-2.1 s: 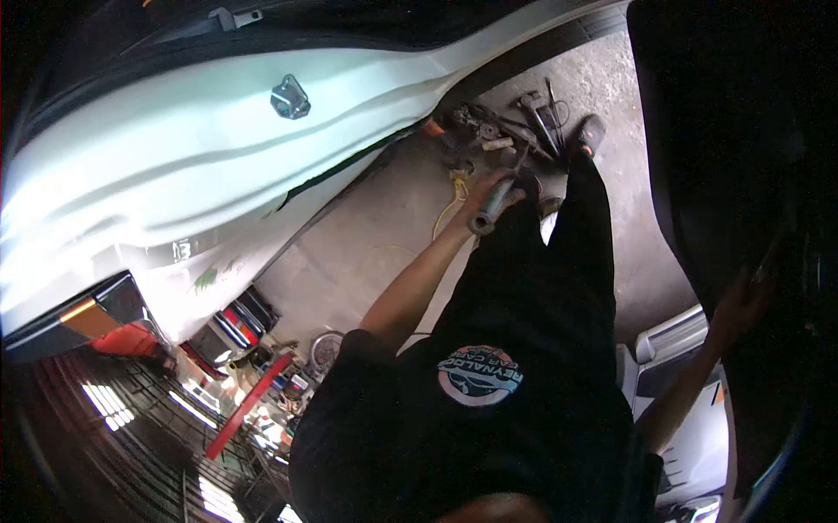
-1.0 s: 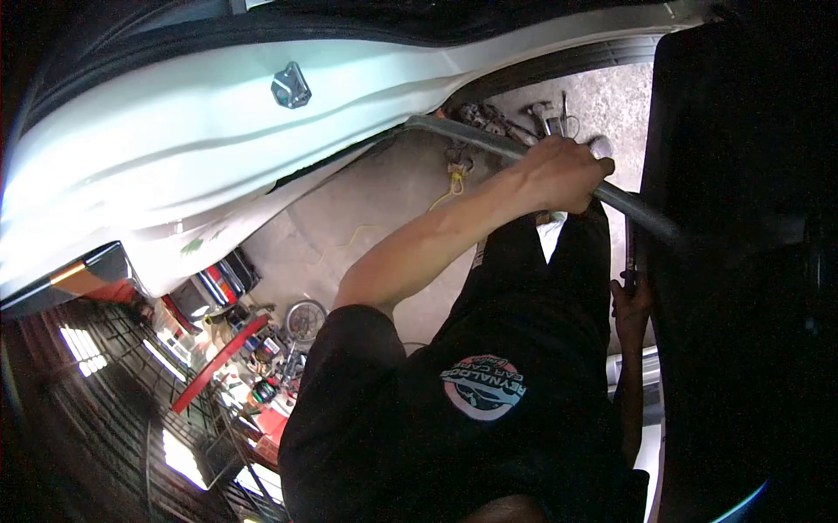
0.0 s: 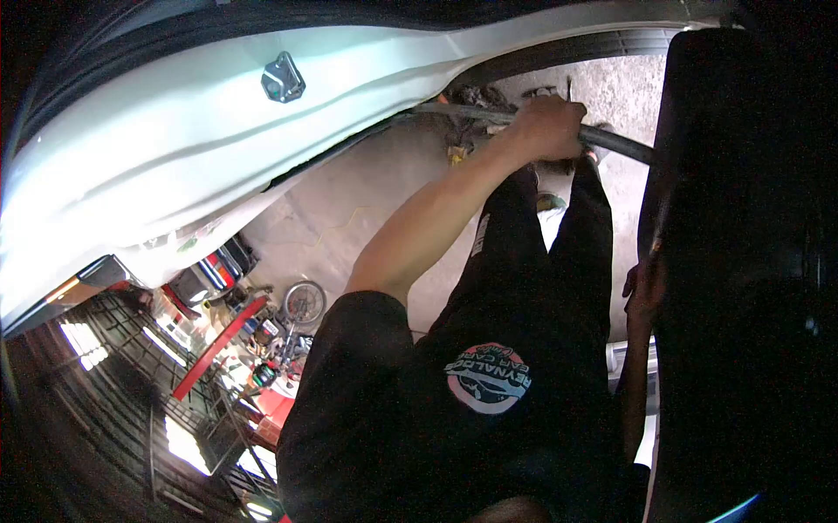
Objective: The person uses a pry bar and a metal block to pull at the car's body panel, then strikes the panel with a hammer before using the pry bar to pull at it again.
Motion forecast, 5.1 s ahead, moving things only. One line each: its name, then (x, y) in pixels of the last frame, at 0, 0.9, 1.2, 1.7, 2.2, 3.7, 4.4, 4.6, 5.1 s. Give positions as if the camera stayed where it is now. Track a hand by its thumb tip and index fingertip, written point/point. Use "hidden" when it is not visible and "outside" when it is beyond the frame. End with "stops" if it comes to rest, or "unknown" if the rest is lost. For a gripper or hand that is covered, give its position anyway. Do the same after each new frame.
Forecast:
thick gray metal pry bar: (537, 124) (533, 127) (531, 128) (534, 133) (561, 196) (516, 134) stops
thin dark chisel-like pry bar: (570, 92) (570, 92) (570, 92) (570, 92) (570, 92) (569, 122) (545, 228) (518, 213) (489, 167)
body hammer with yellow-banded handle: (659, 229) (672, 231) (646, 214) (643, 229) (631, 245) (625, 245) (612, 222) (616, 225) (603, 237)
left hand: (572, 141)/(571, 122) (559, 141)/(560, 128) (557, 141)/(560, 128) (558, 147)/(554, 133) (581, 235)/(588, 223) (574, 150)/(575, 148) (560, 234)/(581, 224) (548, 233)/(564, 223) (508, 180)/(517, 168)
right hand: (642, 257)/(641, 245) (649, 254)/(638, 266) (634, 237)/(628, 229) (628, 254)/(625, 245) (618, 264)/(622, 256) (612, 256)/(620, 251) (602, 244)/(605, 239) (602, 254)/(606, 247) (584, 265)/(591, 252)

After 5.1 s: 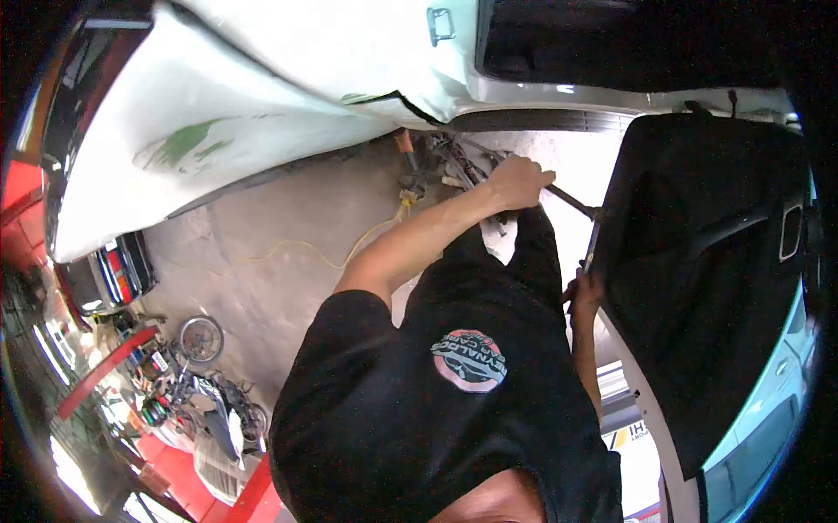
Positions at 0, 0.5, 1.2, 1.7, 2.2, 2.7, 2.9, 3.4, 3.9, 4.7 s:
thin dark chisel-like pry bar: (520, 175) (521, 148) (523, 162) (524, 152) (522, 152) (522, 151) (519, 152) (518, 157) (517, 168) (514, 163)
body hammer with yellow-banded handle: (593, 245) (624, 162) (606, 179) (622, 216) (624, 233) (581, 213) (629, 234) (595, 247) (565, 231) (623, 255)
left hand: (536, 187)/(543, 179) (539, 159)/(544, 147) (544, 178)/(550, 169) (549, 166)/(552, 157) (549, 159)/(552, 154) (547, 162)/(547, 155) (545, 162)/(547, 154) (539, 171)/(542, 161) (529, 186)/(534, 177) (533, 179)/(534, 166)
right hand: (579, 267)/(580, 260) (610, 181)/(608, 175) (593, 204)/(594, 198) (611, 230)/(612, 224) (607, 235)/(603, 232) (584, 236)/(585, 236) (613, 239)/(613, 234) (597, 255)/(589, 250) (560, 251)/(563, 243) (590, 252)/(597, 246)

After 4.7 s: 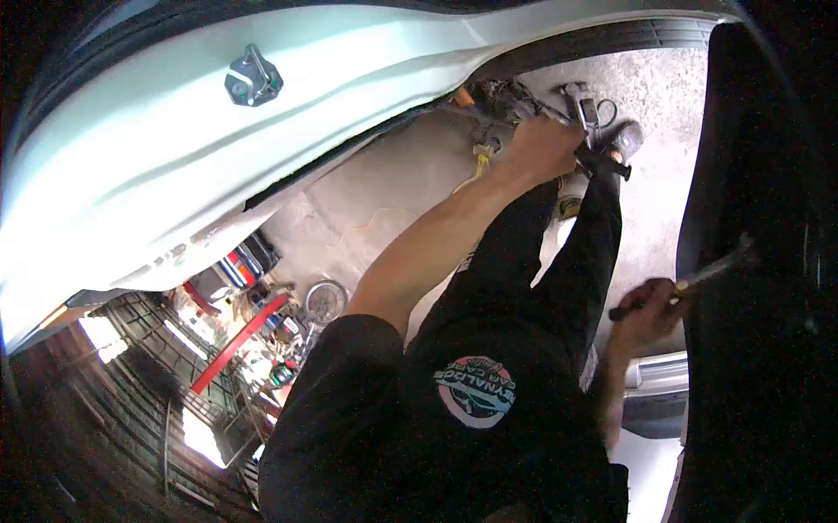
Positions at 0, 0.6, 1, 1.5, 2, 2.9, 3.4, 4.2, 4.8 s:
body hammer with yellow-banded handle: (697, 277) (652, 222) (670, 232) (702, 249) (623, 207) (695, 224) (640, 234) (618, 233) (702, 275)
left hand: (566, 155)/(567, 136) (569, 148)/(571, 130) (568, 159)/(572, 139) (573, 143)/(575, 128) (573, 135)/(574, 121) (573, 131)/(576, 118) (572, 135)/(571, 118) (566, 158)/(566, 143) (559, 158)/(561, 136)
right hand: (649, 268)/(664, 255) (624, 248)/(636, 236) (643, 249)/(648, 239) (663, 251)/(656, 245) (611, 230)/(626, 219) (666, 239)/(661, 236) (659, 246)/(652, 253) (602, 258)/(610, 248) (667, 271)/(656, 271)

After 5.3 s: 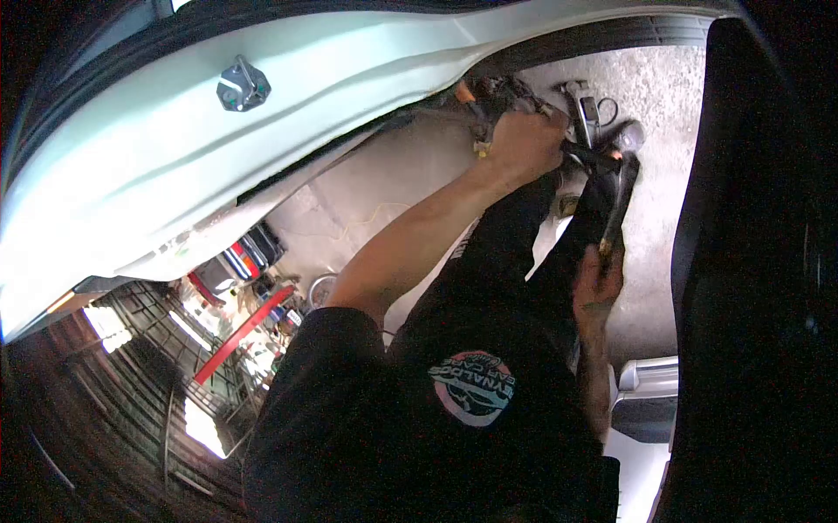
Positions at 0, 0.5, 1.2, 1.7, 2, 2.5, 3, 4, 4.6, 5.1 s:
body hammer with yellow-banded handle: (614, 222) (642, 228) (629, 220) (693, 269) (657, 219) (685, 261) (635, 207) (615, 212) (706, 271) (607, 241)
left hand: (553, 145)/(550, 127) (550, 141)/(546, 126) (550, 147)/(549, 128) (550, 143)/(548, 121) (547, 145)/(546, 122) (547, 134)/(543, 107) (550, 127)/(547, 108) (553, 138)/(550, 115) (552, 146)/(547, 120) (542, 160)/(546, 142)
right hand: (588, 254)/(594, 255) (615, 258)/(616, 255) (610, 251)/(615, 240) (651, 266)/(637, 262) (631, 250)/(631, 244) (629, 242)/(628, 246) (621, 239)/(623, 233) (605, 249)/(612, 243) (665, 263)/(648, 269) (602, 274)/(602, 269)

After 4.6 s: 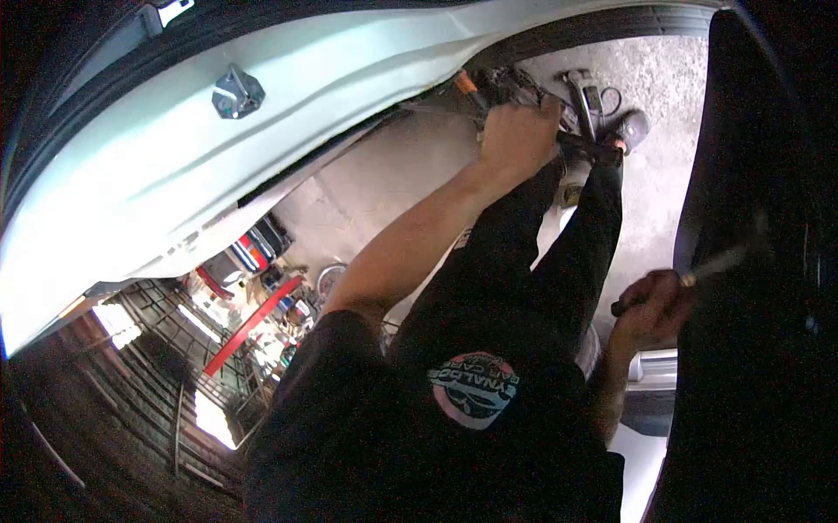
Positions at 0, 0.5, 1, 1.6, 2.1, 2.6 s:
thin dark chisel-like pry bar: (517, 127) (511, 145) (508, 139) stops
body hammer with yellow-banded handle: (702, 271) (604, 236) (628, 233) (591, 234) (631, 268) (596, 222)
left hand: (548, 140)/(542, 114) (537, 155)/(541, 136) (540, 151)/(539, 118) (533, 157)/(534, 133) (535, 158)/(535, 137) (534, 151)/(539, 127)
right hand: (659, 260)/(643, 266) (598, 269)/(598, 264) (602, 260)/(606, 251) (587, 262)/(589, 255) (589, 264)/(593, 258) (594, 253)/(590, 249)

